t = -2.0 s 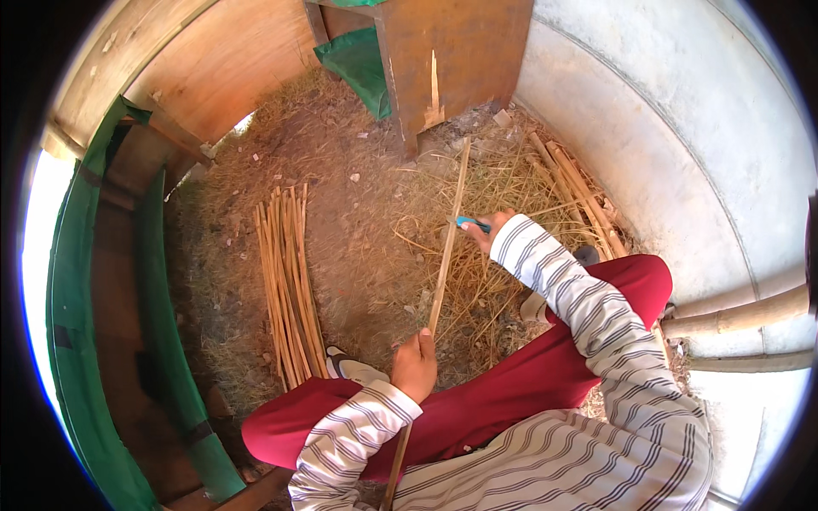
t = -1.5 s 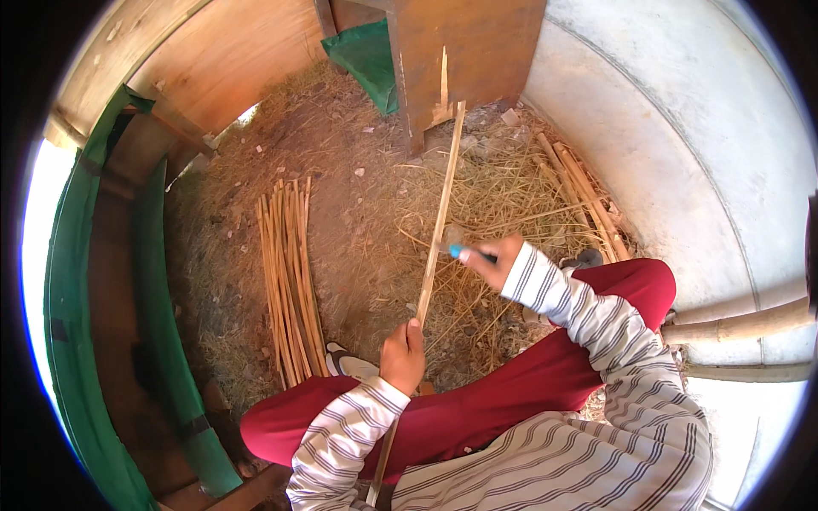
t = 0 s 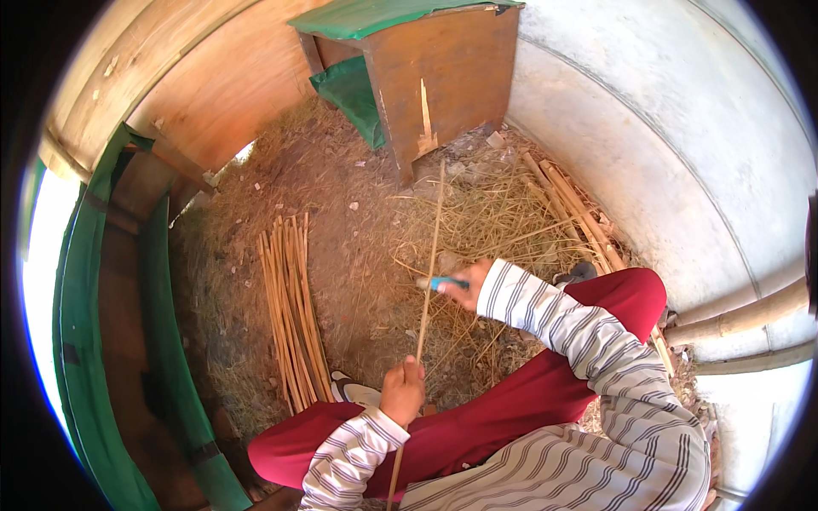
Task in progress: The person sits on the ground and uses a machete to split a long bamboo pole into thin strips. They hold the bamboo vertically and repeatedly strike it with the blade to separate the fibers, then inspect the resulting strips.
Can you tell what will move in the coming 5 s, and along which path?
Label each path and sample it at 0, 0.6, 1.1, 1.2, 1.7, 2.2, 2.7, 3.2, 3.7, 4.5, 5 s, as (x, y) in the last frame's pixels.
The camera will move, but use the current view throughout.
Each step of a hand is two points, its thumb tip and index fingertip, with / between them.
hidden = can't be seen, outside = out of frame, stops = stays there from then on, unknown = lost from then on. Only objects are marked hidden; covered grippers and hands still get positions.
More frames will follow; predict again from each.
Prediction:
long flat bamboo strip: (423, 328) (443, 369) (415, 352) (418, 333) (433, 301) (421, 325) (425, 338) (414, 340) (420, 347) (436, 388) (405, 358)
blue utility knife: (444, 284) (493, 210) (500, 227) (491, 233) (465, 277) (449, 291) (453, 256) (443, 284) (441, 298) (502, 228) (476, 216)
left hand: (412, 360)/(426, 385) (414, 427)/(422, 447) (413, 429)/(410, 432) (423, 423)/(414, 422) (432, 346)/(426, 345) (428, 348)/(415, 354) (428, 368)/(417, 373) (418, 377)/(409, 380) (426, 376)/(417, 383) (418, 458)/(413, 463) (398, 433)/(407, 445)
right hand: (448, 281)/(461, 277) (492, 210)/(509, 217) (500, 229)/(527, 237) (491, 236)/(511, 243) (466, 280)/(476, 282) (446, 297)/(464, 295) (456, 256)/(473, 262) (444, 281)/(460, 290) (437, 304)/(454, 302) (492, 228)/(513, 242) (476, 215)/(489, 235)

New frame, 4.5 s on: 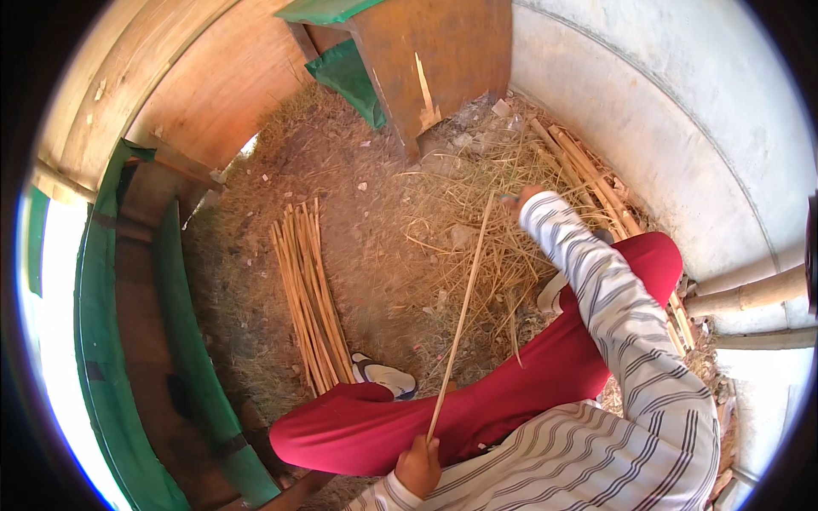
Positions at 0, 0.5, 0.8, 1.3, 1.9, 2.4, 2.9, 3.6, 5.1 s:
long flat bamboo strip: (450, 368) (416, 339) (430, 312) (452, 295) (448, 298) (452, 302) (447, 299) (444, 307) (441, 331)
blue utility knife: (510, 199) (480, 189) (479, 227) (492, 199) (473, 269) (468, 263) (467, 274) (462, 264) (479, 275)
left hand: (433, 440)/(430, 444) (412, 416)/(422, 427) (420, 402)/(433, 415) (457, 374)/(453, 375) (466, 336)/(451, 351) (467, 341)/(452, 344) (449, 327)/(445, 333) (446, 330)/(446, 339) (451, 375)/(446, 393)
right hand: (500, 200)/(523, 213) (480, 188)/(496, 208) (461, 230)/(467, 249) (469, 215)/(470, 224) (490, 279)/(500, 272) (485, 272)/(491, 257) (487, 285)/(491, 273) (476, 267)/(482, 260) (484, 284)/(502, 280)

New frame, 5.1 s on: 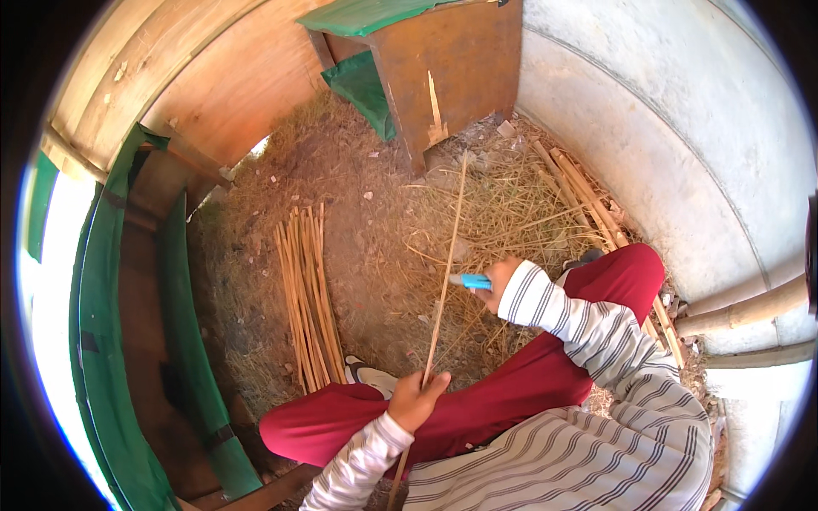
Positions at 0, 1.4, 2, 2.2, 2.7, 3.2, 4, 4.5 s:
long flat bamboo strip: (436, 332) (444, 332) (456, 371) (455, 370) (416, 361) (430, 331) (468, 298) (461, 283)
blue utility knife: (476, 281) (468, 272) (507, 227) (504, 227) (536, 207) (515, 213) (513, 195) (523, 186)
left hand: (443, 374)/(437, 393) (448, 365)/(444, 359) (447, 423)/(444, 420) (447, 425)/(442, 423) (415, 448)/(405, 447) (427, 425)/(403, 420) (463, 381)/(452, 381) (447, 363)/(435, 364)
right hand: (479, 289)/(496, 288) (482, 276)/(488, 269) (515, 238)/(521, 230) (514, 233)/(519, 225) (546, 224)/(558, 222) (488, 220)/(500, 232) (483, 203)/(493, 214) (497, 191)/(494, 197)

